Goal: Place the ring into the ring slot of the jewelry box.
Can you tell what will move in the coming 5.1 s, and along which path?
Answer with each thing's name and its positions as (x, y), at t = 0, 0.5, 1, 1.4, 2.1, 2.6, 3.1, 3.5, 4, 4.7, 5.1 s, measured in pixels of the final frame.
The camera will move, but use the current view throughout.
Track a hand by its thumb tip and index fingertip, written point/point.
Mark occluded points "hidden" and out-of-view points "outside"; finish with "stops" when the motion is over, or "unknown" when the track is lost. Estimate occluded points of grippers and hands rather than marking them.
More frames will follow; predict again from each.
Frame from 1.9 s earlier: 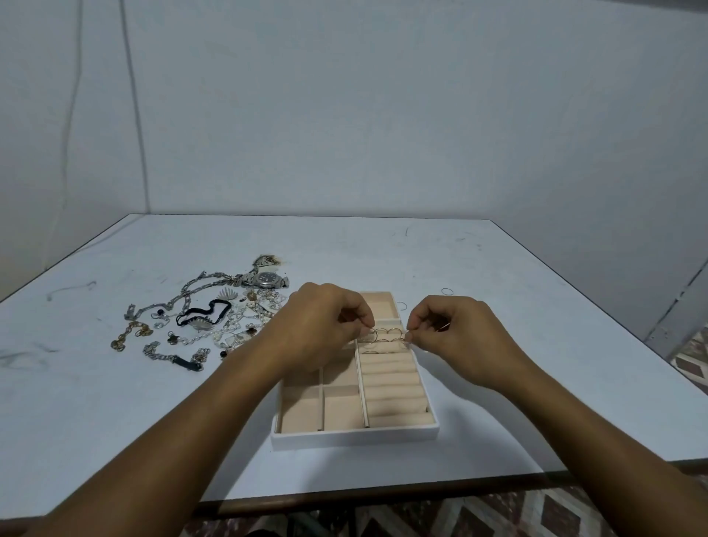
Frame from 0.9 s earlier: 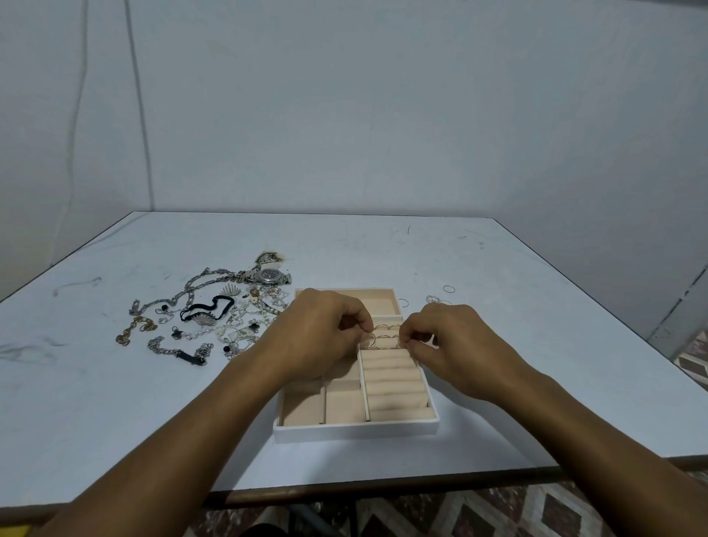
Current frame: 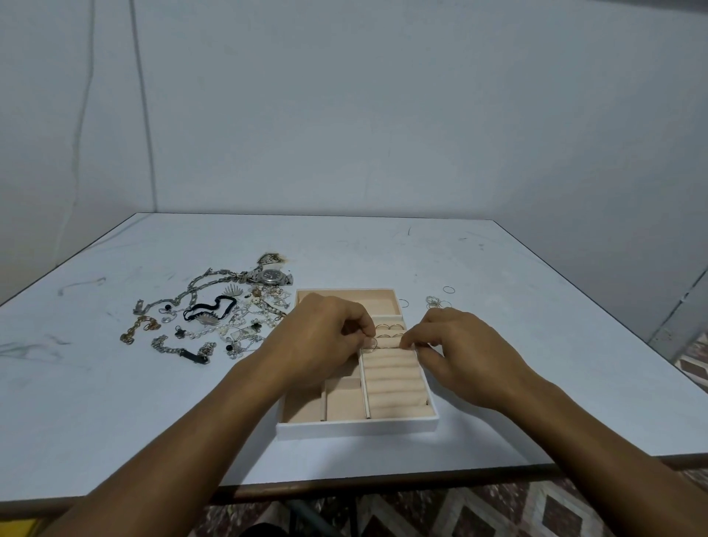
thin silver ring: (403, 303) (403, 303) (403, 303) (403, 303) hidden hidden hidden (407, 295) (376, 303) (381, 322) (384, 328)
thin silver ring: hidden hidden hidden hidden hidden hidden hidden (458, 304) (461, 309) (466, 302) (429, 311)
left hand: (370, 334)/(375, 337) (374, 346)/(376, 344) (358, 352)/(379, 348) (364, 344)/(380, 340) (406, 311)/(394, 295) (396, 295)/(399, 285) (419, 298)/(416, 294) (409, 286)/(412, 287) (368, 295)/(377, 297) (375, 316)/(382, 316) (382, 322)/(389, 322)
right hand: (416, 340)/(395, 340) (416, 338)/(398, 335) (425, 332)/(407, 327) (432, 327)/(413, 325) (466, 305)/(469, 305) (450, 295)/(444, 299) (461, 300)/(453, 298) (464, 308)/(458, 304) (465, 311)/(468, 311) (468, 302)/(474, 305) (437, 311)/(436, 309)

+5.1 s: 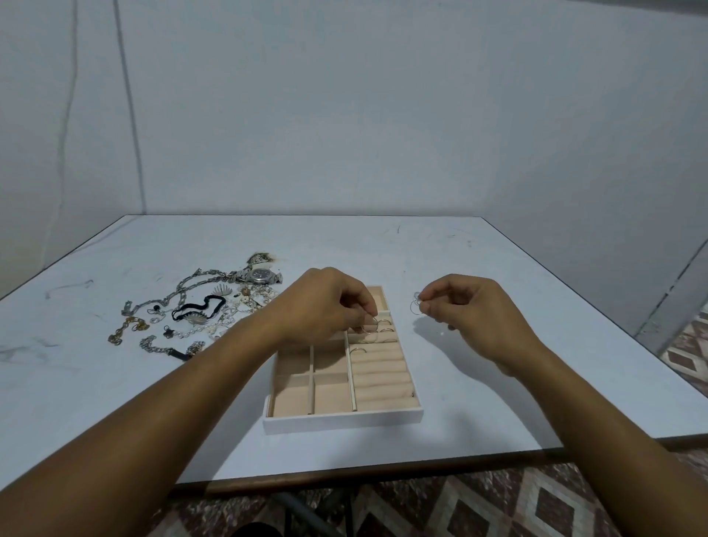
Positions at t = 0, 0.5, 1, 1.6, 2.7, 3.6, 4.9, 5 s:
thin silver ring: (371, 323) (374, 337) (375, 345) stops
thin silver ring: (416, 306) (410, 326) (411, 329) (410, 331) (388, 347) stops
ornate openwork ring: (420, 298) (420, 298) (420, 298) (420, 298) (420, 298) (420, 298) (399, 277) (387, 279)
ornate jeweled ring: (438, 309) (438, 309) (438, 309) (438, 309) (438, 309) (438, 309) (424, 305) (420, 313)
left hand: (368, 316)/(375, 317) (377, 332)/(380, 328) (377, 341)/(379, 338) (367, 341)/(390, 338) (351, 322)/(362, 310) (410, 289)/(412, 280) (401, 278)/(394, 277) (388, 280)/(382, 280)
right hand: (422, 305)/(421, 303) (414, 324)/(413, 322) (417, 327)/(414, 324) (417, 329)/(414, 327) (391, 343)/(380, 344) (445, 312)/(441, 300) (423, 308)/(429, 307) (421, 317)/(422, 313)

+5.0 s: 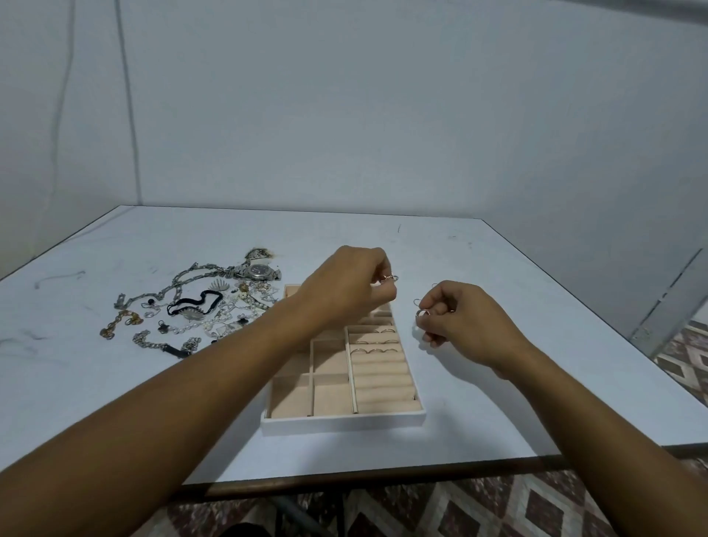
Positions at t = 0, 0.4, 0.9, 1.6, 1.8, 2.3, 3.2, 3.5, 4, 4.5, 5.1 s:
ornate openwork ring: (391, 279) (357, 328) (363, 353) stops
ornate jeweled ring: (423, 314) (401, 331) (397, 342) (392, 349) (392, 351) (393, 352) (390, 358) stops
left hand: (391, 280)/(385, 280) (357, 316)/(363, 312) (369, 344)/(370, 337) (370, 353)/(373, 345) (370, 352)/(374, 347) (370, 351)/(373, 348) (355, 329)/(356, 329) (356, 330)/(356, 332) (357, 329)/(357, 331) (389, 314)/(391, 315) (422, 297)/(419, 288)
right hand: (424, 319)/(425, 314) (409, 327)/(400, 324) (409, 336)/(396, 337) (400, 346)/(393, 343) (399, 347)/(392, 345) (400, 346)/(393, 347) (395, 348)/(382, 350) (397, 353)/(382, 353) (393, 352)/(378, 356) (422, 343)/(405, 330) (437, 311)/(438, 303)

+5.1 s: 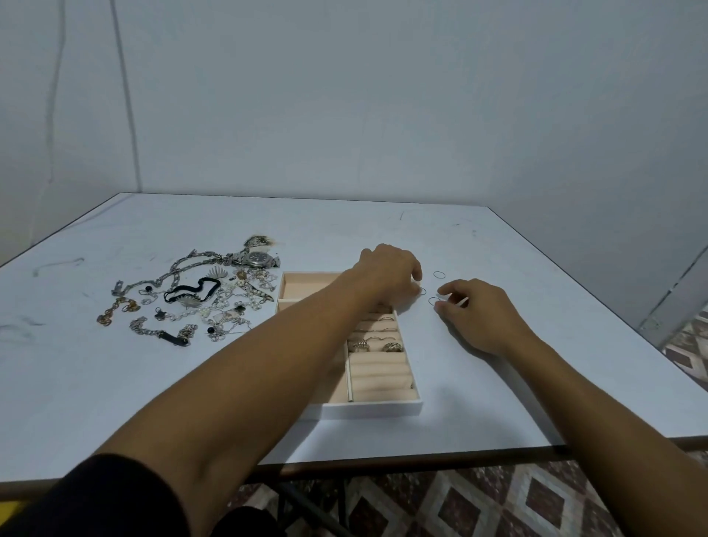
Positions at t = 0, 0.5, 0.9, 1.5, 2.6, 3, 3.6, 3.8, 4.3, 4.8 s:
thin wire ring: (419, 291) (421, 294) (408, 285) (429, 307) (375, 308) (360, 342) (360, 359) stops
thin wire ring: (434, 301) (436, 303) (453, 310) (458, 317) (417, 327) (410, 340) (404, 350) (403, 351) (401, 354) (397, 353)
left hand: (422, 285)/(419, 276) (421, 291)/(412, 284) (406, 279)/(400, 274) (421, 297)/(424, 298) (376, 299)/(380, 300) (362, 332)/(365, 330) (363, 353)/(369, 347) (357, 351)/(370, 346) (338, 359)/(362, 360) (344, 366)/(365, 363)
right hand: (437, 299)/(439, 292) (436, 300)/(443, 302) (454, 308)/(462, 307) (457, 313)/(464, 315) (419, 319)/(421, 322) (412, 332)/(412, 334) (406, 338)/(405, 341) (406, 339)/(404, 342) (404, 343)/(403, 346) (400, 344)/(400, 346)

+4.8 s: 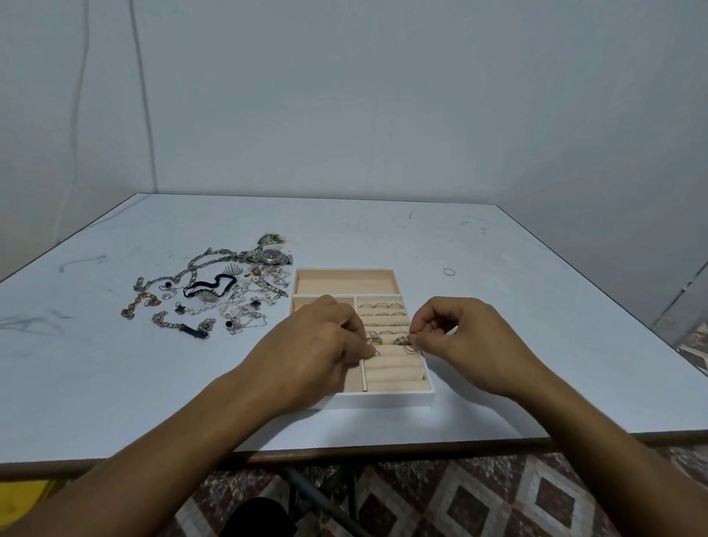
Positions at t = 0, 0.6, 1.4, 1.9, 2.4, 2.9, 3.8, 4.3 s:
thin dark ring: (449, 271) (449, 271) (449, 271) (449, 271) (449, 271) (449, 271) (459, 282) (461, 289)
left hand: (359, 358)/(379, 355) (349, 339)/(372, 343) (351, 325)/(371, 325) (376, 312)/(394, 313) (433, 305)/(424, 297) (442, 300)/(431, 289) (442, 296)/(435, 292) (445, 305)/(435, 305)
right hand: (413, 337)/(413, 338) (411, 346)/(407, 353) (414, 363)/(403, 359) (417, 355)/(401, 347) (459, 314)/(456, 291) (458, 275)/(451, 272) (460, 281)/(456, 283) (467, 285)/(461, 289)

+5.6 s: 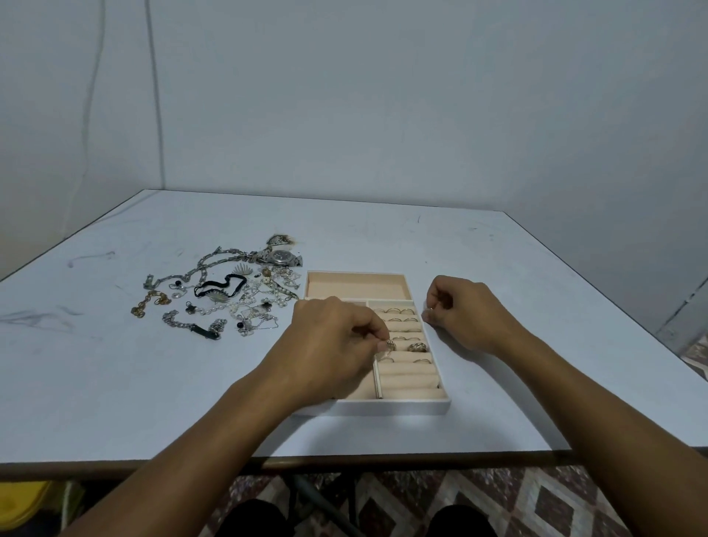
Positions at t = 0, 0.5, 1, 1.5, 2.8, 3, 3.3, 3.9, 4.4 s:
thin metal ring: (384, 351) (387, 366) (391, 368) (390, 369) (390, 374) (390, 374) (390, 374) (390, 374) hidden
thin dark ring: (425, 318) (423, 328) (422, 360) (421, 366) (424, 373) (423, 374) (423, 376) hidden hidden
left hand: (388, 336)/(390, 336) (391, 356)/(394, 350) (394, 362)/(397, 360) (390, 366)/(395, 363) (368, 349)/(385, 347) (367, 354)/(386, 349) (370, 356)/(387, 351) (365, 357)/(379, 353) (285, 335)/(307, 325)
right hand: (426, 311)/(433, 311) (431, 322)/(430, 323) (424, 355)/(422, 357) (423, 357)/(419, 359) (427, 365)/(419, 373) (432, 369)/(414, 374) (448, 382)/(418, 380) (446, 375)/(413, 374) (343, 312)/(320, 307)

